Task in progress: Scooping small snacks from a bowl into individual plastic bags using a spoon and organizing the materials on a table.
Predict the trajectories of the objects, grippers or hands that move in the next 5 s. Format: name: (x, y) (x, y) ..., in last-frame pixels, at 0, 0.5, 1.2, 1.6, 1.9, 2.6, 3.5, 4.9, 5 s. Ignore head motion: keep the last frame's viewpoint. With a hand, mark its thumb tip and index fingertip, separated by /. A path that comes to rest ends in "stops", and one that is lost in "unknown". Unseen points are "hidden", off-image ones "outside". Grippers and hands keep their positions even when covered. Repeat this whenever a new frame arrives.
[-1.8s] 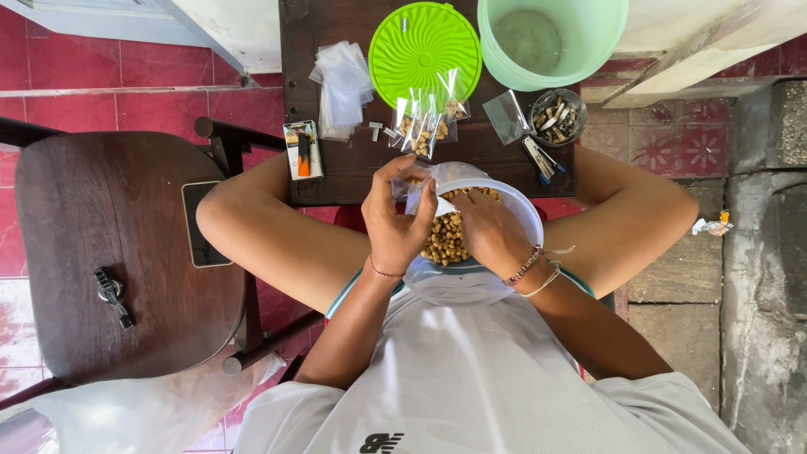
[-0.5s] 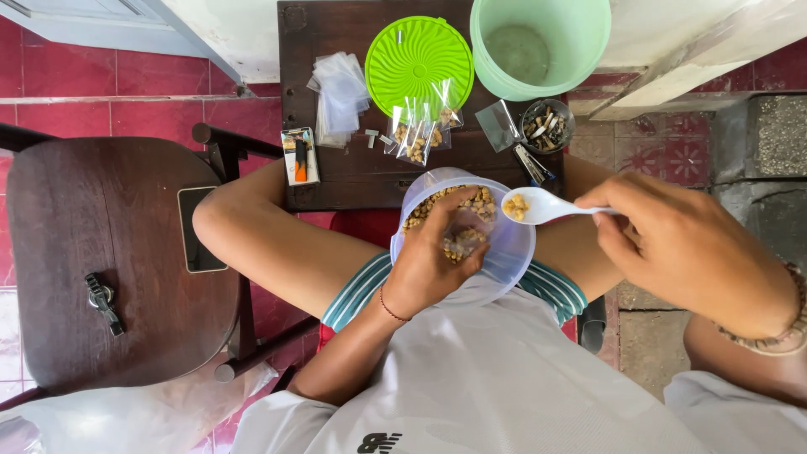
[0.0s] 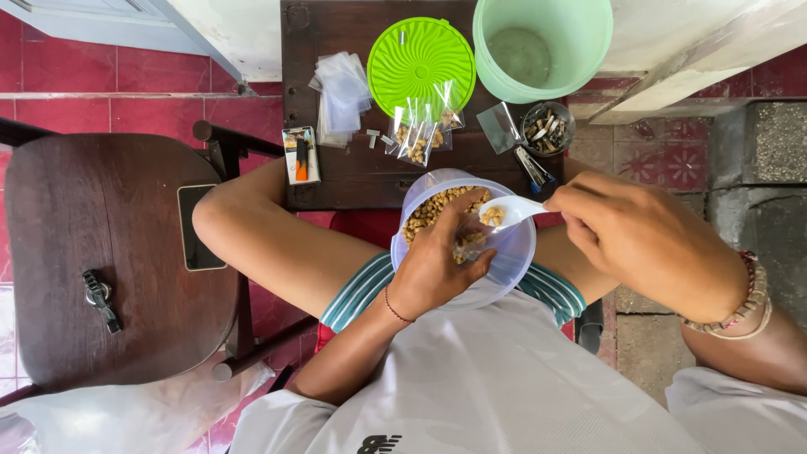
white plastic spoon: (520, 209) (514, 202) (505, 219) (537, 189) (494, 241) (459, 255) (455, 213) (451, 214) (449, 217)
small clear plastic bag: (472, 242) (476, 234) (470, 233) (445, 223) (361, 144) (401, 147) stops
small clear plastic bag: hidden hidden hidden hidden hidden hidden (344, 105) (357, 164) (357, 175)
left hand: (489, 259)/(481, 194) (491, 247)/(482, 193) (484, 240)/(484, 194) (460, 229)/(459, 194) (369, 151)/(358, 136) (401, 151)/(384, 122) (345, 98)/(332, 91) (348, 178)/(350, 163) (352, 180)/(353, 171)
right hand: (580, 214)/(581, 228) (584, 208)/(558, 210) (559, 223)/(544, 231) (592, 209)/(576, 192) (535, 245)/(520, 238) (496, 264)/(481, 260) (483, 229)/(477, 224) (479, 238)/(470, 221) (478, 234)/(466, 218)

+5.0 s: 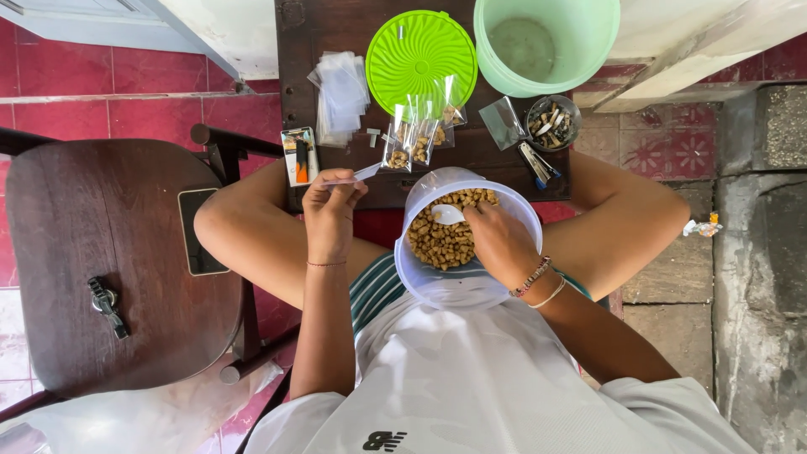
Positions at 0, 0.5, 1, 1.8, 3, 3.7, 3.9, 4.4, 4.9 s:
white plastic spoon: (453, 216) (448, 215) (453, 217) (449, 209) (438, 211) (464, 235) (500, 232) (506, 227) (493, 224)
small clear plastic bag: (357, 177) (378, 185) (404, 193) (381, 199) (371, 203) (410, 229) (426, 229) (459, 247) (459, 246)
left hand: (353, 182)/(353, 173) (375, 184)/(368, 181) (393, 194)/(385, 184) (380, 200)/(379, 199) (374, 208)/(377, 193) (424, 237)/(410, 207) (428, 237)/(419, 209) (462, 255)/(459, 227) (468, 251)/(465, 217)
right hand: (483, 233)/(470, 217) (475, 226)/(463, 216) (483, 231)/(471, 224) (481, 224)/(469, 218) (465, 219)/(452, 213) (493, 242)/(487, 236) (540, 241)/(526, 231) (559, 230)/(539, 229) (537, 233)/(537, 235)

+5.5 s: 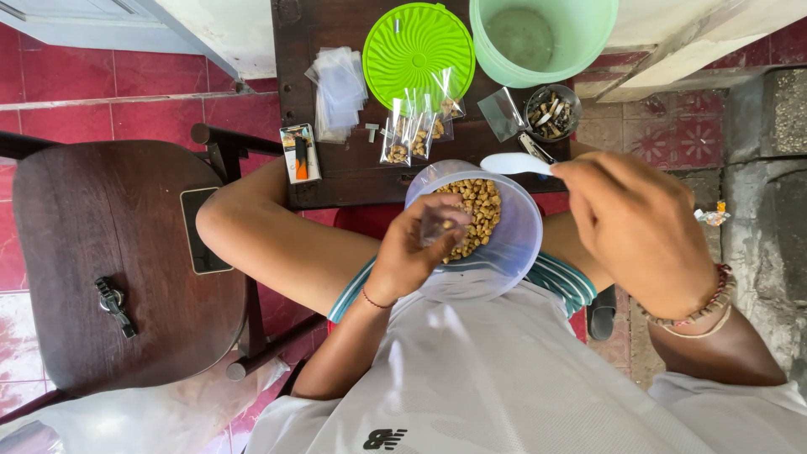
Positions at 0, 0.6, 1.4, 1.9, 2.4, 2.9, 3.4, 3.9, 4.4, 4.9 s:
white plastic spoon: (521, 164) (447, 200) (448, 216) (451, 208) (451, 216) (451, 221) (450, 227) (506, 206) (492, 205) (510, 200)
small clear plastic bag: (440, 226) (412, 211) (416, 210) (420, 211) (418, 211) (418, 216) (415, 214) (421, 229) (450, 231) (427, 222)
left hand: (460, 234)/(460, 201) (437, 209)/(423, 176) (446, 209)/(432, 174) (450, 209)/(438, 175) (448, 209)/(435, 175) (451, 215)/(440, 180) (446, 214)/(433, 180) (449, 228)/(437, 199) (473, 233)/(465, 197) (453, 219)/(443, 189)
right hand: (577, 180)/(561, 176) (480, 217)/(465, 211) (465, 221)/(454, 212) (469, 217)/(453, 203) (464, 217)/(452, 207) (457, 215)/(451, 207) (463, 233)/(456, 227) (545, 222)/(534, 212) (541, 217)/(525, 207) (554, 217)/(538, 203)

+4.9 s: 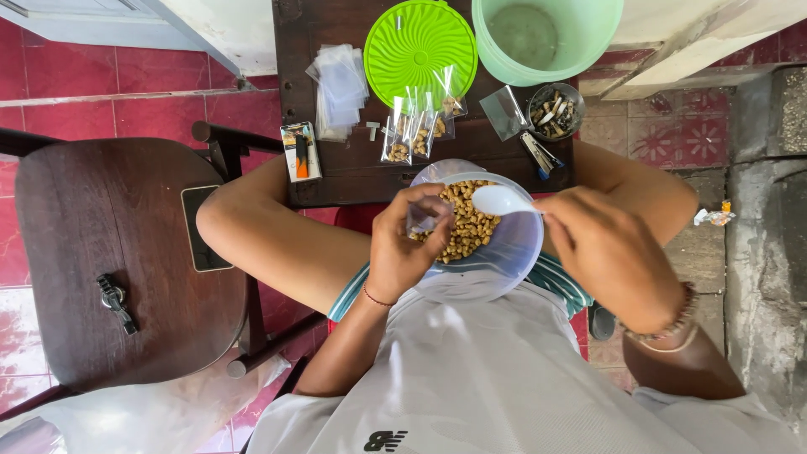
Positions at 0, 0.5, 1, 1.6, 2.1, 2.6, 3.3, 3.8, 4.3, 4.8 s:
white plastic spoon: (508, 202) (468, 200) (461, 200) (455, 207) (457, 211) (458, 213) (491, 217) (517, 203) (499, 209) (499, 209)
small clear plastic bag: (425, 223) (418, 220) (417, 221) (415, 223) (419, 223) (420, 224) (423, 225) (452, 232) (457, 235) (462, 234)
left hand: (451, 221)/(440, 191) (448, 215)/(436, 181) (446, 216)/(434, 183) (444, 217)/(432, 185) (448, 218)/(436, 186) (449, 219)/(437, 187) (444, 222)/(434, 190) (473, 239)/(468, 205) (476, 243)/(470, 206) (479, 244)/(476, 208)
right hand: (553, 219)/(537, 205) (496, 223)/(488, 226) (491, 223)/(482, 227) (488, 221)/(474, 221) (490, 225)/(474, 217) (486, 223)/(472, 216) (526, 225)/(518, 222) (564, 214)/(554, 209) (540, 217)/(542, 225) (545, 214)/(539, 218)

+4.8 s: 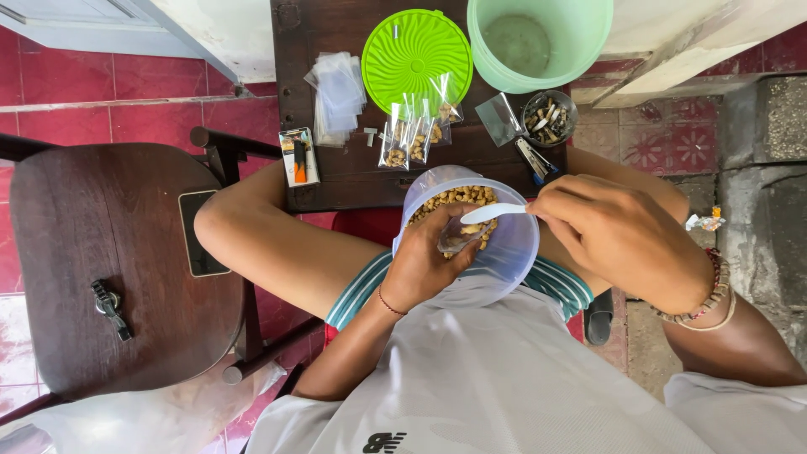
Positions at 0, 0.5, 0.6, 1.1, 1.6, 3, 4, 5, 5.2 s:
white plastic spoon: (497, 211) (513, 199) (518, 198) (458, 243) (447, 252) (449, 254) (455, 253) (452, 246) (453, 245)
small clear plastic bag: (460, 236) (441, 230) (438, 230) (422, 216) (376, 154) (413, 126) hidden hidden hidden
round lime green lid: (416, 63) (416, 63) (416, 63) (416, 63) (416, 63) (416, 63) (416, 63) (416, 41) (419, 41)
clear bag of snacks: (419, 143) (419, 143) (419, 143) (419, 143) (419, 143) hidden (420, 139) (429, 103) (427, 103)
clear bag of snacks: (436, 131) (436, 131) (436, 131) (436, 131) (436, 131) (436, 131) (444, 137) (451, 102) (451, 103)
left hand: (477, 246)/(474, 210) (463, 239)/(455, 201) (457, 237)/(450, 198) (418, 209)/(423, 181) (364, 151)/(359, 128) (435, 138)/(439, 119) (443, 164)/(423, 100) (444, 122)/(441, 66) (441, 109)/(425, 52)
right hand: (541, 215)/(536, 219) (556, 206)/(550, 202) (561, 206)/(556, 202) (495, 253)/(483, 256) (485, 259)/(466, 256) (482, 263)/(466, 253) (484, 261)/(470, 253) (476, 255)/(472, 253) (475, 254)/(471, 252)

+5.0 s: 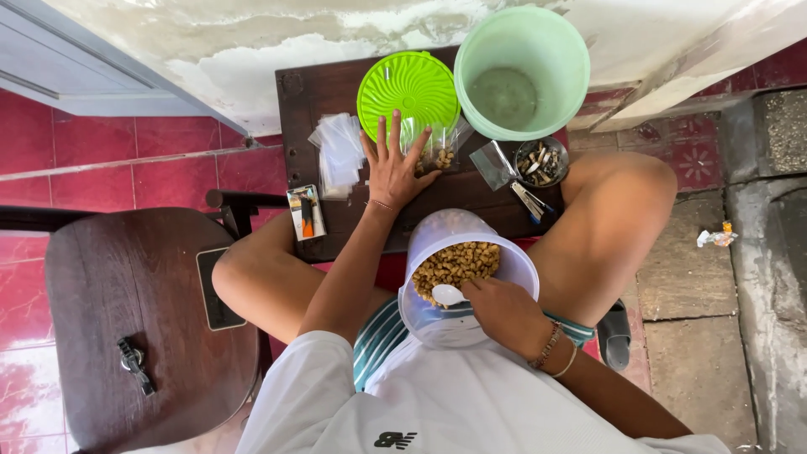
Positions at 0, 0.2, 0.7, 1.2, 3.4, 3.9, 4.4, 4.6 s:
small clear plastic bag: hidden hidden hidden hidden (315, 129) (316, 132) (291, 158) (282, 156)
left hand: (438, 173)/(431, 126) (433, 166)/(414, 118) (389, 66)/(384, 73) (370, 91)/(374, 91) (313, 144)/(320, 139) (329, 143)/(318, 135) (291, 155)/(288, 155) (285, 159)/(282, 161)

